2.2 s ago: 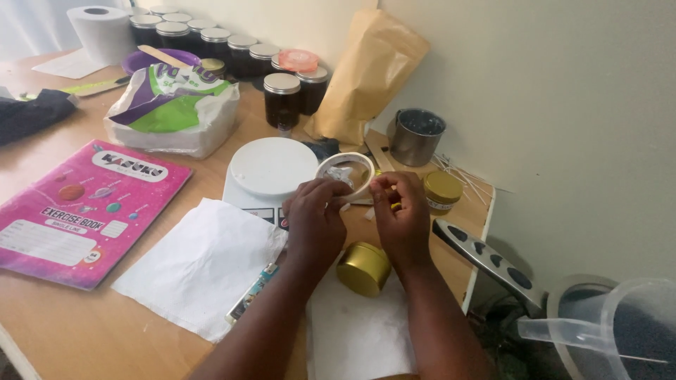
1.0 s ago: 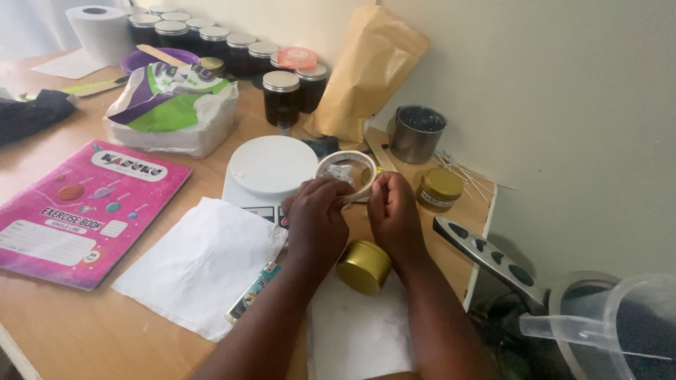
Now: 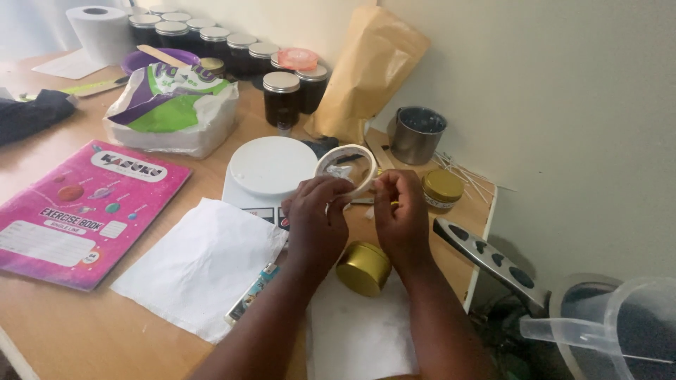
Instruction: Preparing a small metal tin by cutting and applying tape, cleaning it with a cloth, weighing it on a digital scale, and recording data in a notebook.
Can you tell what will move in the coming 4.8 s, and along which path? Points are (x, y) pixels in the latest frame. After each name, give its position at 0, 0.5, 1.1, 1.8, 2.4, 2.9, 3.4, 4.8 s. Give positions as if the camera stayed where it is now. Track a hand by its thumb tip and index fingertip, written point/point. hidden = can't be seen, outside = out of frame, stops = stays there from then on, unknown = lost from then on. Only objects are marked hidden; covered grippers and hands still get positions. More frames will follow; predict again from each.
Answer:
white tape roll: (345, 172) (339, 167) (344, 206) (358, 212) (344, 223) (344, 231) (335, 235) (330, 230)
small gold metal tin: (363, 268) (363, 268) (363, 268) (363, 268) (411, 321) (372, 270) (369, 265) (369, 265)
yellow-handled scissors: (364, 203) (364, 203) (364, 203) (364, 203) (364, 203) (364, 203) (372, 201) (358, 181)
left hand: (347, 195)/(354, 188) (349, 188)/(348, 181) (358, 202)/(362, 187) (383, 226)/(371, 199) (348, 207)/(337, 190) (352, 192)/(352, 193) (334, 178)/(352, 184) (325, 171)/(327, 174)
right hand: (379, 181)/(380, 182) (366, 186)/(374, 178) (365, 161)/(372, 162) (375, 163)/(384, 162) (402, 240)/(405, 221) (386, 300)/(378, 238) (408, 233)/(389, 201) (403, 207)/(401, 196)

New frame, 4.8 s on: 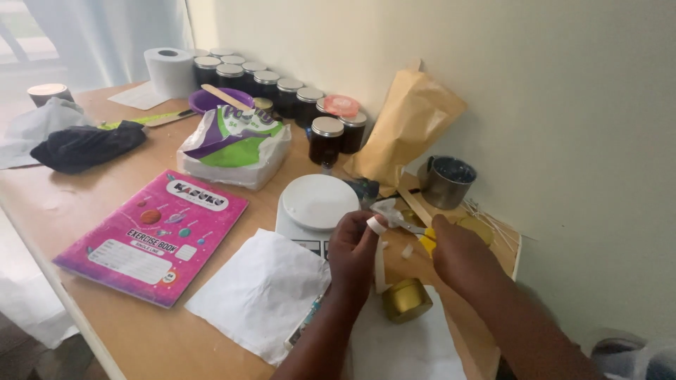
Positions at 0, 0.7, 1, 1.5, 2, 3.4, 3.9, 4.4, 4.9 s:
white tape roll: (379, 268) (389, 262) (408, 266) (404, 266) (400, 267) (394, 277) (395, 278) stops
yellow-handled scissors: (425, 234) (498, 224) (462, 234) (447, 234) (470, 229) (448, 295) (496, 270) (467, 255) (465, 261)
left hand: (378, 216)/(378, 217) (411, 197)/(421, 209) (410, 194)/(422, 196) (387, 168)/(398, 174) (409, 174)/(420, 182) (380, 177)/(421, 192) (397, 181)/(430, 194) (399, 178)/(435, 192) (401, 176)/(433, 188)
right hand: (440, 250)/(437, 240) (484, 243)/(491, 234) (430, 258)/(440, 240) (405, 256)/(418, 226) (423, 254)/(432, 230) (433, 322)/(421, 282) (496, 298)/(472, 251) (463, 277)/(444, 243) (459, 283)/(440, 250)

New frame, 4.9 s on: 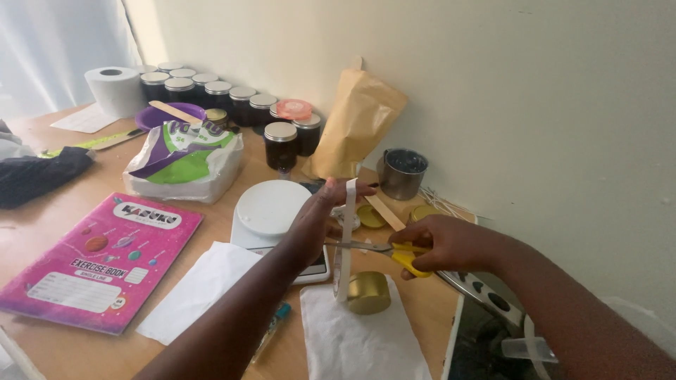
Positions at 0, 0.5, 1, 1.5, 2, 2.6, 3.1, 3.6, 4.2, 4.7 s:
yellow-handled scissors: (392, 250) (392, 250) (400, 254) (419, 209) (429, 200) (386, 188) (391, 193) (390, 194) (427, 244) (414, 235)
left hand: (330, 175)/(370, 183) (332, 177)/(370, 183) (360, 203)/(369, 189) (359, 210)/(367, 196) (354, 207)/(366, 195) (374, 223)/(379, 198) (366, 226)/(379, 199) (350, 216)/(367, 207) (335, 235)/(366, 217) (340, 236)/(372, 213)
right hand: (405, 270)/(389, 241) (405, 272)/(391, 242) (420, 281)/(393, 241) (436, 239)/(416, 191) (445, 226)/(425, 189) (375, 227)/(388, 188) (371, 232)/(384, 201) (378, 224)/(389, 202) (439, 267)/(417, 256) (427, 254)/(407, 241)

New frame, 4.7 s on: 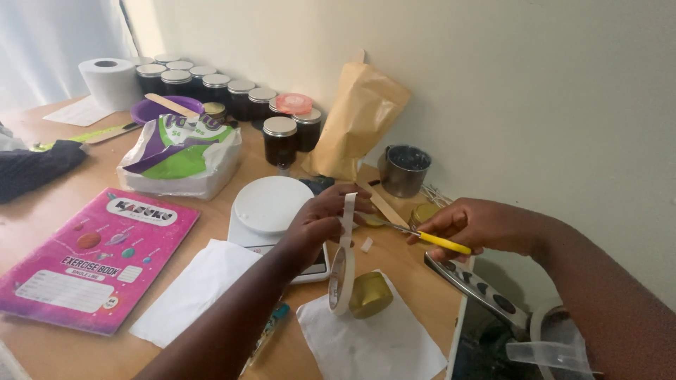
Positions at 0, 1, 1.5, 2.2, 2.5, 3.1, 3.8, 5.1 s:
white tape roll: (341, 280) (344, 282) (346, 282) (368, 273) stops
yellow-handled scissors: (416, 233) (422, 232) (419, 230) (406, 227) (404, 225) (399, 223) (393, 227) (391, 228)
left hand: (340, 234)/(373, 210) (342, 238)/(377, 213) (342, 241)/(371, 226) (339, 244)/(367, 224) (341, 244)/(368, 225) (334, 237)/(366, 218) (331, 241)/(360, 228) (326, 244)/(363, 226)
right hand: (430, 253)/(409, 239) (436, 251)/(413, 239) (436, 246)/(418, 254) (430, 234)/(418, 256) (429, 233)/(413, 254) (427, 226)/(417, 253) (425, 227)/(408, 253) (423, 224)/(409, 250)

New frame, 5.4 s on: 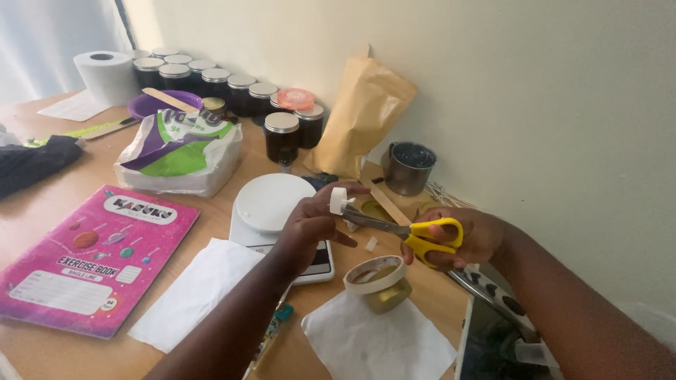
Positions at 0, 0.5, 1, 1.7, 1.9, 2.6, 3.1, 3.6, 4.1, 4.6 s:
white tape roll: (375, 274) (375, 274) (375, 274) (375, 274) (375, 274) (375, 274) (378, 278) (354, 275) (362, 203) (344, 215)
small gold metal tin: (387, 292) (387, 292) (387, 292) (387, 292) (387, 292) (387, 292) (387, 292) (357, 292) (357, 317) (357, 317)
yellow-handled scissors: (408, 232) (402, 233) (393, 234) (428, 243) (448, 291) (411, 279) (370, 244) stops
short strip of white tape: (338, 201) (334, 200) (319, 194) (309, 215) (334, 225) (368, 241) (354, 229) (325, 218) (303, 214) (348, 232)
left hand: (333, 243)/(369, 224) (328, 240)/(366, 216) (326, 228)/(349, 205) (322, 251)/(338, 217) (341, 256)/(355, 230) (377, 265)/(370, 264) (369, 242)/(368, 246) (339, 228)/(345, 234) (323, 230)/(322, 212) (341, 252)/(346, 219)
right hand: (432, 227)/(417, 254) (425, 227)/(411, 252) (414, 231)/(398, 251) (406, 263)/(404, 251) (446, 310)/(425, 287) (425, 290)/(419, 280) (404, 275)/(402, 255) (361, 282)/(361, 268) (381, 216)/(383, 211) (358, 240)/(363, 224)

